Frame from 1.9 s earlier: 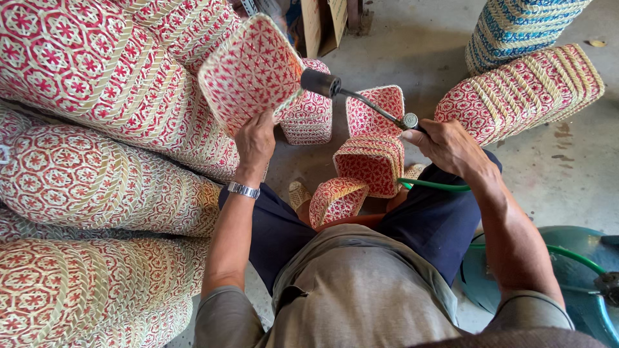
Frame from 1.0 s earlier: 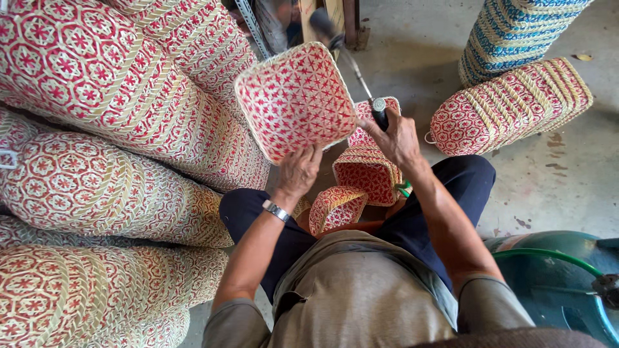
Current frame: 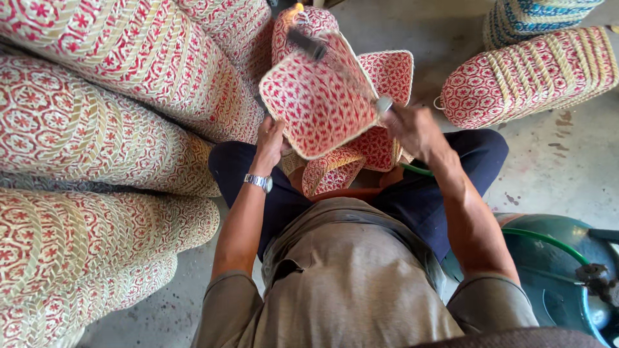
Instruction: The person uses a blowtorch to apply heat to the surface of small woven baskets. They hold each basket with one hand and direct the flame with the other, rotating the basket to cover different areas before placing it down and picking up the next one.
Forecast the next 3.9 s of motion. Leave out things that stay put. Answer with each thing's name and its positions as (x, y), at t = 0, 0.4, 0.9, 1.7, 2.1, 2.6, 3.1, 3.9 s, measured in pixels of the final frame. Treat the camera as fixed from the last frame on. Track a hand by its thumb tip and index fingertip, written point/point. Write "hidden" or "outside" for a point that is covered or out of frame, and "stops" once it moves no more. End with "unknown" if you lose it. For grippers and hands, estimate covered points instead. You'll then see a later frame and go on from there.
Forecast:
gas blowtorch with green hose: (348, 77) (326, 110) (323, 125) (346, 109) (351, 81) (375, 101) (386, 89) (359, 76)
small red-patterned woven basket: (317, 97) (304, 72) (262, 63) (244, 51) (281, 65) (273, 52) (274, 53) (314, 78)
left hand: (283, 120)/(285, 117) (276, 113)/(276, 103) (254, 112)/(235, 101) (258, 105)/(246, 100) (283, 118)/(269, 110) (265, 104)/(254, 100) (243, 89)/(238, 79) (277, 95)/(282, 96)
right hand: (382, 115)/(381, 113) (353, 135)/(364, 134) (358, 147)/(360, 137) (373, 142)/(383, 135) (373, 116)/(385, 122) (394, 133)/(405, 137) (406, 117)/(413, 137) (385, 107)/(392, 119)

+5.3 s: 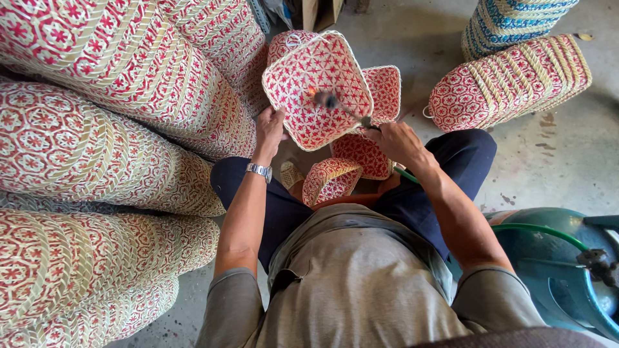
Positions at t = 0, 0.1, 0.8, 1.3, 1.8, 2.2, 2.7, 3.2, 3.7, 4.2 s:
gas blowtorch with green hose: (350, 112) (337, 128) (337, 103) (395, 90) (387, 102) (388, 97) (373, 125) (417, 47) (422, 21) (404, 15)
small red-patterned woven basket: (317, 91) (314, 90) (295, 110) (271, 109) (258, 75) (305, 97) (285, 99) (273, 73) (277, 36) (279, 51)
left hand: (281, 107)/(281, 106) (280, 107)/(282, 107) (260, 107)/(253, 95) (233, 110)/(237, 109) (276, 112)/(283, 114) (290, 109)/(294, 118) (263, 93)/(273, 92) (244, 101)/(253, 89) (256, 78)/(265, 67) (265, 92)/(271, 88)
right hand: (365, 132)/(383, 141) (360, 142)/(366, 146) (371, 130)/(380, 136) (428, 118)/(434, 143) (423, 122)/(432, 147) (420, 121)/(428, 144) (406, 138)/(417, 153) (433, 77)/(430, 103) (431, 50)/(420, 68) (412, 41)/(405, 62)

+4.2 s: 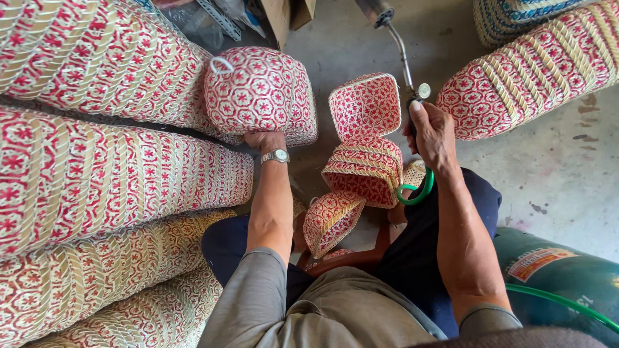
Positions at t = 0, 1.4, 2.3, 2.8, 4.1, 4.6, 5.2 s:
gas blowtorch with green hose: (404, 60) (389, 71) (386, 70) (394, 77) (358, 133) (291, 193) (328, 184)
small red-patterned woven basket: (249, 91) (257, 96) (260, 85) (250, 84) stops
small red-patterned woven basket: (332, 221) (332, 221) (332, 221) (327, 207) (252, 151) (261, 158) (253, 150)
left hand: (245, 127)/(252, 117) (238, 89)/(229, 82) (281, 93)/(254, 61) (332, 156)/(334, 172) (241, 203)/(235, 192) (239, 198)/(215, 180) (233, 193)/(204, 182)
right hand: (417, 101)/(408, 122) (397, 107)/(396, 121) (395, 101)/(397, 117) (388, 102)/(399, 114) (389, 171)/(399, 185) (329, 226)/(338, 212) (362, 214)/(373, 209)

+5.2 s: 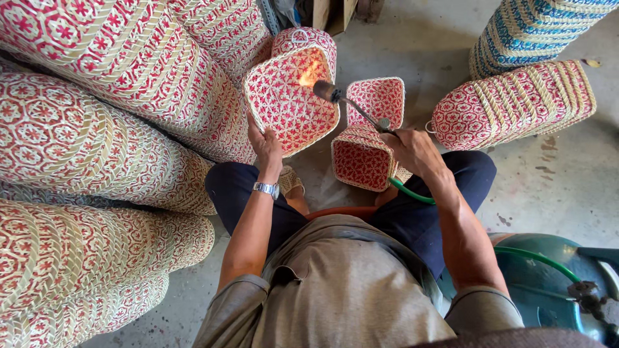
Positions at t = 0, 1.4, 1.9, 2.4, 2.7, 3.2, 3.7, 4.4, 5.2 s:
gas blowtorch with green hose: (360, 110) (362, 88) (384, 55) (384, 70) (351, 112) (338, 125) (310, 127) (322, 128) (332, 132)
small red-patterned woven basket: (291, 101) (278, 83) (326, 96) (354, 135) (334, 142) (313, 120) (301, 112) (295, 104) (258, 92)
left hand: (268, 129)/(247, 112) (275, 128)/(252, 114) (322, 143)/(311, 132) (301, 139)/(302, 132) (290, 142)/(291, 133) (287, 150)/(291, 139) (281, 143)/(280, 135) (281, 141)/(267, 130) (264, 133)/(244, 129)
right hand: (383, 135)/(390, 139) (380, 125)/(385, 132) (365, 110)/(375, 113) (386, 118)/(400, 117) (379, 142)/(386, 140) (362, 147)/(368, 139) (343, 156)/(349, 147) (345, 148)/(352, 147) (357, 158)/(360, 143)

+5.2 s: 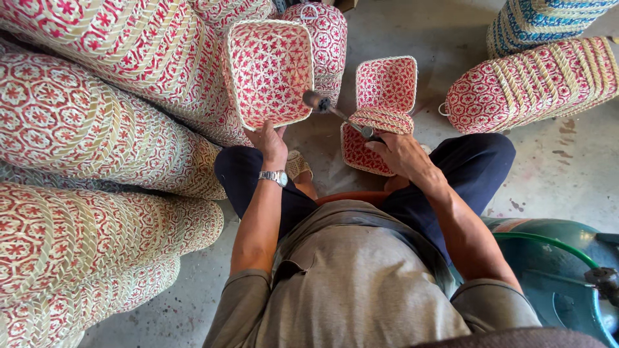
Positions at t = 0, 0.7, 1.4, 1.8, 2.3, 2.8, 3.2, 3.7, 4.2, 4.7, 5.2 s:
gas blowtorch with green hose: (343, 117) (359, 122) (378, 90) (394, 97) (389, 100) (381, 98) (380, 94) (389, 86) (400, 88) (384, 110) (373, 113)
small red-patterned woven basket: (269, 73) (272, 71) (294, 93) (281, 91) (286, 100) (293, 96) (305, 103) (280, 92) (269, 86) (259, 72) (256, 68)
left hand: (271, 120)/(250, 115) (265, 118)/(247, 113) (257, 114)/(254, 99) (241, 96)/(238, 90) (257, 68)/(254, 62) (285, 83)/(277, 68) (273, 99)/(280, 95) (228, 101)/(228, 96) (214, 105)/(219, 94) (219, 111)/(230, 98) (223, 105)/(230, 91)
right hand: (368, 144)/(371, 128) (382, 144)/(385, 134) (401, 115)/(408, 141) (421, 122)/(421, 140) (421, 125)/(424, 144) (410, 123)/(422, 145) (410, 115)/(421, 139) (427, 108)/(434, 133) (431, 111)/(437, 137) (421, 128)/(424, 144) (404, 129)/(415, 143)

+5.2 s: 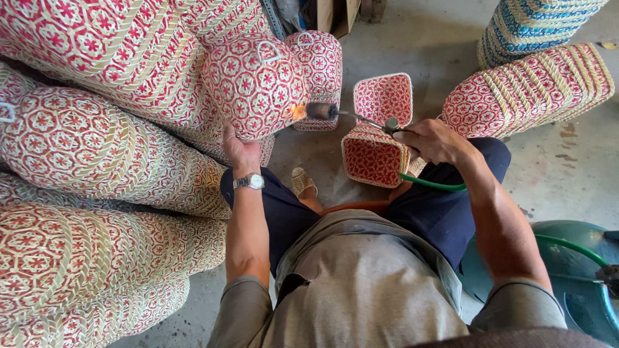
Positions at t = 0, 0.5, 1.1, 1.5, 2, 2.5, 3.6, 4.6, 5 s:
gas blowtorch with green hose: (366, 120) (370, 102) (356, 106) (394, 92) (369, 71) (417, 31) (410, 20) (419, 27) (422, 37)
small red-patterned woven basket: (254, 86) (259, 84) (278, 89) (263, 85) (280, 81) (282, 38) (312, 24) (316, 18) (316, 18)
short stack of nested red woven baskets: (375, 155) (375, 155) (375, 155) (375, 155) (375, 155) (375, 155) (375, 155) (365, 139) (368, 133)
left hand: (224, 122)/(231, 109) (227, 114)/(228, 105) (238, 107)/(243, 109) (215, 120)/(221, 106) (253, 108)/(255, 105) (258, 81)/(260, 71) (308, 62)/(273, 44) (355, 135)/(359, 142) (362, 126)/(362, 121)
right hand: (397, 134)/(409, 147) (400, 125)/(409, 140) (396, 121)/(406, 135) (426, 108)/(434, 133) (402, 97)/(408, 116) (431, 64)/(428, 89) (420, 46)/(415, 68) (421, 37)/(416, 61) (414, 60)/(424, 70)

